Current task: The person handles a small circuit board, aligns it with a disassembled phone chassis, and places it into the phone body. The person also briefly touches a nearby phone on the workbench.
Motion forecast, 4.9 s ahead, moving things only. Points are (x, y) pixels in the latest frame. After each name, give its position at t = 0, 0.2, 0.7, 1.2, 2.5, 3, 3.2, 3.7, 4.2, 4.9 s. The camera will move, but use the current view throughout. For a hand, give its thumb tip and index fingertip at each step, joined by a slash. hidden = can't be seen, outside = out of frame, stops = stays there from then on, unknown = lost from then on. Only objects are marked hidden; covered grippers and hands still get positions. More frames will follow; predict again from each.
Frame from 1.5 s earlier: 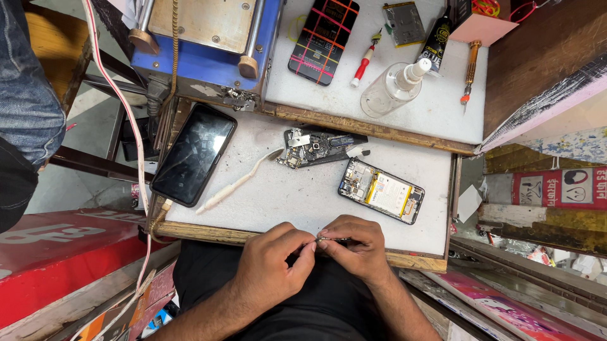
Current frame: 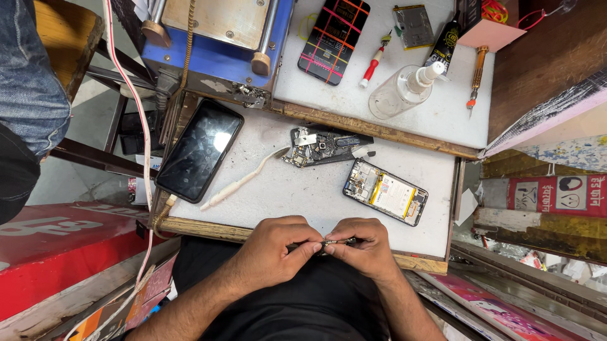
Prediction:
small circuit board: (332, 243) (330, 247) (333, 244) (335, 243) (347, 285) (351, 276) stops
left hand: (320, 248)/(321, 245) (321, 252)/(322, 249) (319, 253)/(317, 246) (322, 251)/(320, 244) (330, 280)/(334, 270) (333, 282)/(329, 274) (332, 280)/(328, 270) stops
right hand: (328, 249)/(329, 239) (329, 253)/(329, 243) (330, 250)/(333, 240) (330, 249)/(332, 239) (343, 284)/(342, 266) (343, 283)/(345, 269) (341, 282)/(344, 269) stops

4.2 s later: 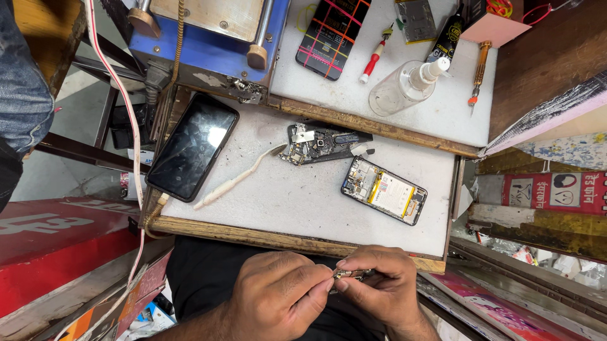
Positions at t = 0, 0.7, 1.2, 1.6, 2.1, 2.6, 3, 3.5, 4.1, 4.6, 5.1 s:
small circuit board: (349, 276) (347, 275) (349, 286) (348, 287) (342, 292) (345, 267) (345, 266) (345, 267) (345, 268) (347, 274) (349, 284)
left hand: (329, 283)/(325, 273) (328, 282)/(324, 271) (325, 279)/(321, 269) (326, 283)/(321, 272) (327, 286)/(322, 275) (319, 279)/(314, 271) (321, 274)/(316, 263) (320, 272)/(315, 263) (320, 272)/(316, 264) (319, 281)/(321, 268) (322, 294)/(326, 286)
right hand: (340, 281)/(343, 266) (339, 283)/(340, 266) (347, 285)/(344, 267) (349, 287)/(345, 270) (348, 288)/(345, 272) (336, 271)/(342, 259) (335, 270)/(342, 258) (335, 269)/(342, 258) (334, 269)/(341, 258) (334, 277)/(339, 265) (337, 289)/(340, 278)

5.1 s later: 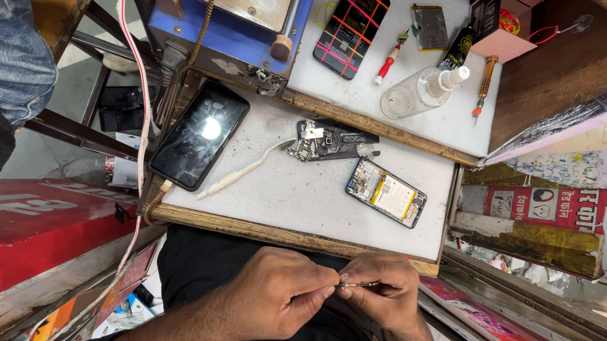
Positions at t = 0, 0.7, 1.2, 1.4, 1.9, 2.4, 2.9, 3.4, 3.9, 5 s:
small circuit board: (356, 284) (353, 291) (351, 287) (348, 285) (344, 281) (343, 279) (346, 295) (349, 302) (351, 300) (343, 290)
left hand: (331, 294)/(335, 286) (334, 307)/(332, 295) (330, 298)/(334, 287) (328, 293)/(332, 283) (316, 293)/(322, 276) (317, 289)/(315, 285) (328, 301)/(330, 297) (334, 310)/(336, 304) (335, 307)/(336, 300) (331, 294)/(335, 290)
right hand: (340, 289)/(344, 278) (347, 300)/(348, 285) (345, 295)/(346, 278) (340, 294)/(343, 277) (336, 289)/(336, 274) (335, 288)/(335, 274) (339, 303)/(343, 291) (343, 313)/(345, 298) (345, 311)/(347, 295) (347, 294)/(344, 280)

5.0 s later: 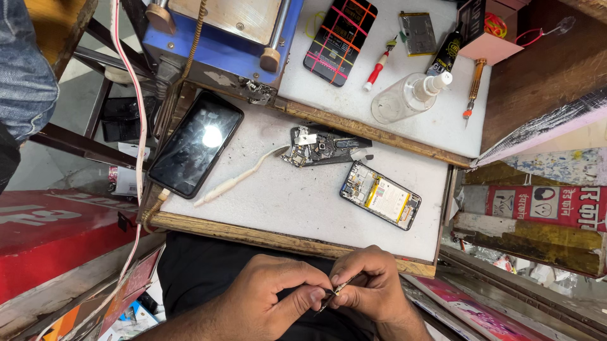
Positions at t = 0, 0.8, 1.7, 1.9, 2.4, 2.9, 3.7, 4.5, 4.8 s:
small circuit board: (336, 292) (345, 276) (351, 272) (352, 270) (328, 213) (325, 212) (332, 203) stops
left hand: (323, 295)/(327, 292) (323, 283)/(329, 268) (331, 278)/(331, 266) (330, 276)/(330, 264) (293, 223)/(287, 221) (302, 214)/(310, 203) (317, 209)/(317, 197) (316, 209)/(314, 200) (317, 208)/(316, 206)
right hand: (340, 296)/(338, 282) (349, 282)/(347, 269) (341, 278)/(344, 267) (339, 277)/(343, 266) (320, 218)/(322, 209) (315, 217)/(322, 207) (328, 206)/(325, 190) (323, 208)/(324, 193) (322, 209)/(320, 195)

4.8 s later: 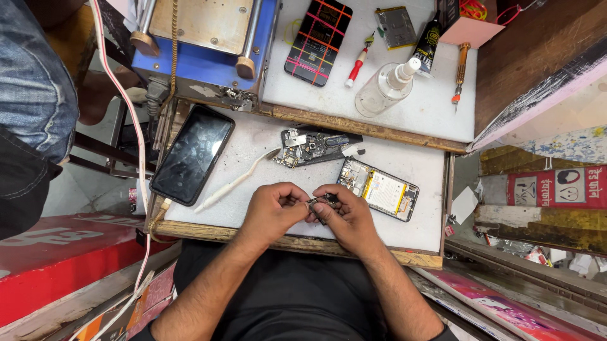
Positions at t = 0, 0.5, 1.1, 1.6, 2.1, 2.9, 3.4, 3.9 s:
left hand: (311, 206)/(311, 205) (307, 204)/(310, 200) (307, 201)/(310, 197) (307, 201)/(309, 197) (310, 200)/(306, 193) (314, 196)/(312, 192) (314, 197)/(314, 183) (315, 197)/(312, 190)
right hand: (317, 207)/(315, 194) (319, 203)/(318, 187) (318, 203)/(317, 188) (319, 202)/(316, 189) (321, 196)/(322, 183) (330, 193)/(325, 186) (337, 189)/(331, 183) (331, 195)/(328, 186)

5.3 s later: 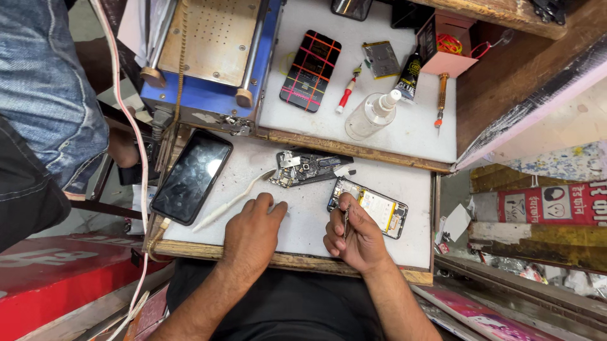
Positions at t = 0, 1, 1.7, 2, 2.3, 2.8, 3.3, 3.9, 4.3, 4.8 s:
small circuit board: (346, 221) (338, 219) (337, 220) (336, 222) (338, 224) (337, 224) (336, 225) (334, 222) (331, 223) (325, 229)
left hand: (274, 220)/(281, 204) (325, 225)/(325, 217) (323, 224)/(322, 220) (323, 228)/(325, 225) (309, 228)/(307, 226) (311, 233)/(315, 215) (305, 234)/(308, 226) (310, 227)/(315, 217) (300, 236)/(309, 219) (302, 233)/(304, 232)
right hand: (354, 210)/(346, 209) (342, 217)/(344, 210) (333, 223)/(341, 216) (335, 224)/(341, 218) (345, 220)/(347, 212) (343, 219)/(343, 211) (339, 219)/(334, 209) (335, 224)/(332, 209) (330, 228)/(329, 211) (322, 231)/(320, 211)

